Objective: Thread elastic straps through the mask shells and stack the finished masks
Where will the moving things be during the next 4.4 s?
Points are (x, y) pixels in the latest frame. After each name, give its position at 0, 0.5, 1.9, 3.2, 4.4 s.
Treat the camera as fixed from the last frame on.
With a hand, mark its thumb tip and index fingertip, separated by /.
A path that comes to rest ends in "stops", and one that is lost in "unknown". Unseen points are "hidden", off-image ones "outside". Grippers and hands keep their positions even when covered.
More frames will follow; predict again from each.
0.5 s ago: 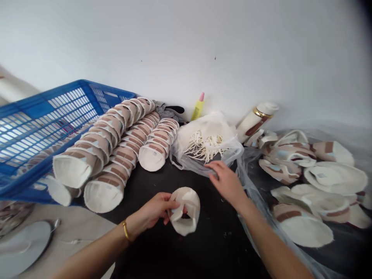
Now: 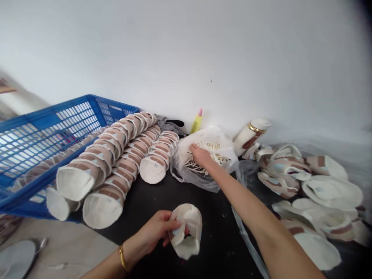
white and tan fabric shell with blue patch: (187, 230) (185, 229) (185, 229) (182, 223) (190, 227)
cream elastic strap: hidden (205, 165) (203, 231) (205, 227) (210, 227)
red-handled threading hook: hidden hidden (201, 236) (188, 236) hidden
left hand: (184, 223)/(185, 229) (183, 223)/(183, 228) (186, 237)/(182, 238) (182, 229)/(179, 229) (180, 241)/(192, 232)
right hand: (196, 155)/(189, 148) (218, 169)/(204, 164) (194, 239)/(197, 246) (191, 238)/(188, 247) (187, 240)/(187, 251)

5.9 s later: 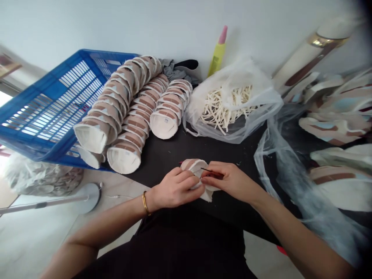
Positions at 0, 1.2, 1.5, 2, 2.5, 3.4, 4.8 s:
white and tan fabric shell with blue patch: (197, 176) (192, 166) (192, 165) (198, 178) (198, 180) (201, 175) (200, 170)
cream elastic strap: hidden (200, 158) (203, 159) (195, 174) (207, 171) (206, 173) (202, 186)
red-handled threading hook: (213, 174) (218, 174) (206, 175) (208, 194) (217, 183) (223, 172) (207, 181)
left hand: (197, 186)/(203, 187) (191, 165)/(187, 166) (193, 169)/(191, 167) (197, 184)/(203, 170) (198, 179)/(195, 174) (201, 177)/(202, 173) (203, 177)/(200, 169)
right hand: (201, 179)/(202, 183) (210, 174)/(203, 167) (200, 175)/(196, 172) (202, 193)/(194, 193) (208, 180)/(204, 179) (210, 167)/(204, 172) (209, 183)/(206, 188)

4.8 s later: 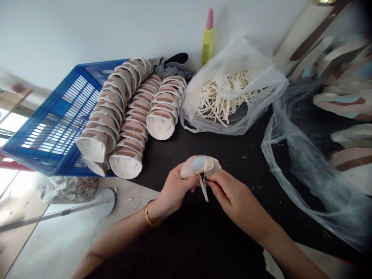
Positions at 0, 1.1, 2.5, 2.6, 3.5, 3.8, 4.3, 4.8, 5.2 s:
white and tan fabric shell with blue patch: (199, 169) (197, 163) (212, 171) (209, 169) (213, 177) (205, 164) stops
cream elastic strap: (203, 186) (208, 167) (209, 164) (208, 166) (218, 189) (211, 168) (209, 169) (207, 174) (208, 174)
red-handled threading hook: (208, 180) (205, 177) (218, 143) (235, 139) (219, 165) (246, 140) (221, 180) (217, 182) (213, 178)
left hand: (203, 176)/(200, 168) (196, 175)/(201, 180) (213, 170)/(210, 164) (210, 167)/(208, 162) (206, 181)/(214, 181) (203, 168)/(203, 167) (207, 166)/(206, 160) (209, 170)/(205, 167) (208, 169)/(204, 168)
right hand: (211, 182)/(208, 188) (206, 178)/(205, 186) (216, 140)/(214, 142) (224, 142)/(221, 143) (214, 168)/(215, 174) (229, 147)/(222, 145) (211, 174)/(210, 182) (212, 179)/(208, 183) (217, 178)/(211, 186)

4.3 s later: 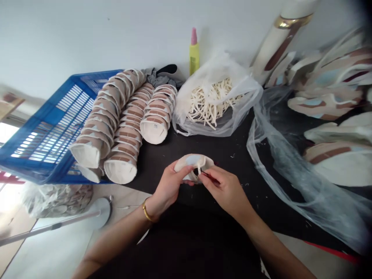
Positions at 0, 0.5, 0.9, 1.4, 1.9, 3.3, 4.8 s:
white and tan fabric shell with blue patch: (194, 167) (194, 167) (194, 165) (192, 163) (188, 159) (196, 172) (194, 172)
red-handled threading hook: (210, 177) (207, 180) (203, 176) (203, 175) (195, 172) (212, 169) (208, 177)
left hand: (196, 165)/(196, 161) (198, 169)/(195, 167) (197, 168)/(194, 168) (195, 169)/(193, 168) (190, 169)/(193, 178) (201, 168)/(200, 168) (197, 167)/(198, 168)
right hand: (201, 173)/(201, 181) (202, 177)/(198, 182) (205, 176)/(201, 184) (206, 176)/(201, 181) (197, 168)/(195, 177) (204, 170)/(202, 173) (202, 177)/(201, 184)

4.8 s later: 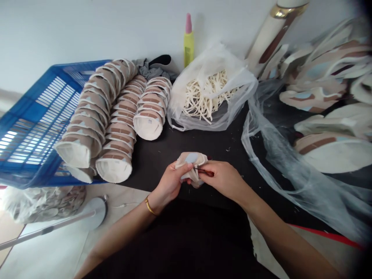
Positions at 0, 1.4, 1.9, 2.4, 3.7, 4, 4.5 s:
cream elastic strap: (195, 170) (194, 163) (194, 162) (196, 162) (200, 170) (199, 171) (196, 171)
red-handled threading hook: (205, 172) (206, 175) (210, 169) (205, 171) (212, 166) (209, 166) (207, 170)
left hand: (195, 162)/(195, 163) (190, 158)/(192, 157) (200, 173)/(196, 166) (193, 173)/(192, 171) (197, 172)/(194, 175) stops
right hand: (199, 172)/(198, 178) (201, 171)/(197, 170) (201, 169)/(199, 171) (195, 169)/(195, 174) (201, 167)/(201, 174) (201, 168)/(201, 172) (199, 172)/(197, 175)

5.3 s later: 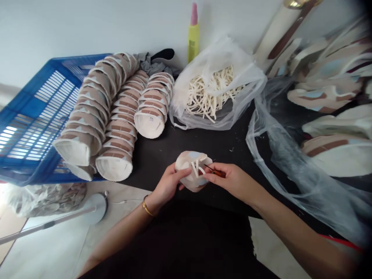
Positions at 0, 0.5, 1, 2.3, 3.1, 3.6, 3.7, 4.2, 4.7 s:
white and tan fabric shell with blue patch: (193, 170) (192, 163) (186, 165) (183, 158) (178, 156) (180, 155) (181, 155) (186, 156) (183, 157)
cream elastic strap: (198, 167) (204, 159) (198, 158) (194, 160) (188, 161) (190, 162) (191, 162) hidden hidden
red-handled threading hook: (216, 171) (219, 164) (212, 164) (201, 164) (190, 174) (190, 172) (190, 171) hidden hidden
left hand: (193, 168)/(193, 169) (184, 172)/(192, 164) (183, 180)/(185, 170) (190, 171)/(188, 169) (183, 166)/(182, 165) (183, 168)/(183, 166) (183, 168)/(184, 167) (181, 169)/(187, 169) (180, 171)/(186, 171)
right hand: (203, 175)/(202, 177) (206, 162)/(205, 165) (198, 163)/(198, 166) (192, 162)/(195, 168) (195, 176)/(189, 177) (194, 175)/(191, 179) (196, 175)/(192, 178) (196, 173)/(191, 175) (191, 173)/(186, 176)

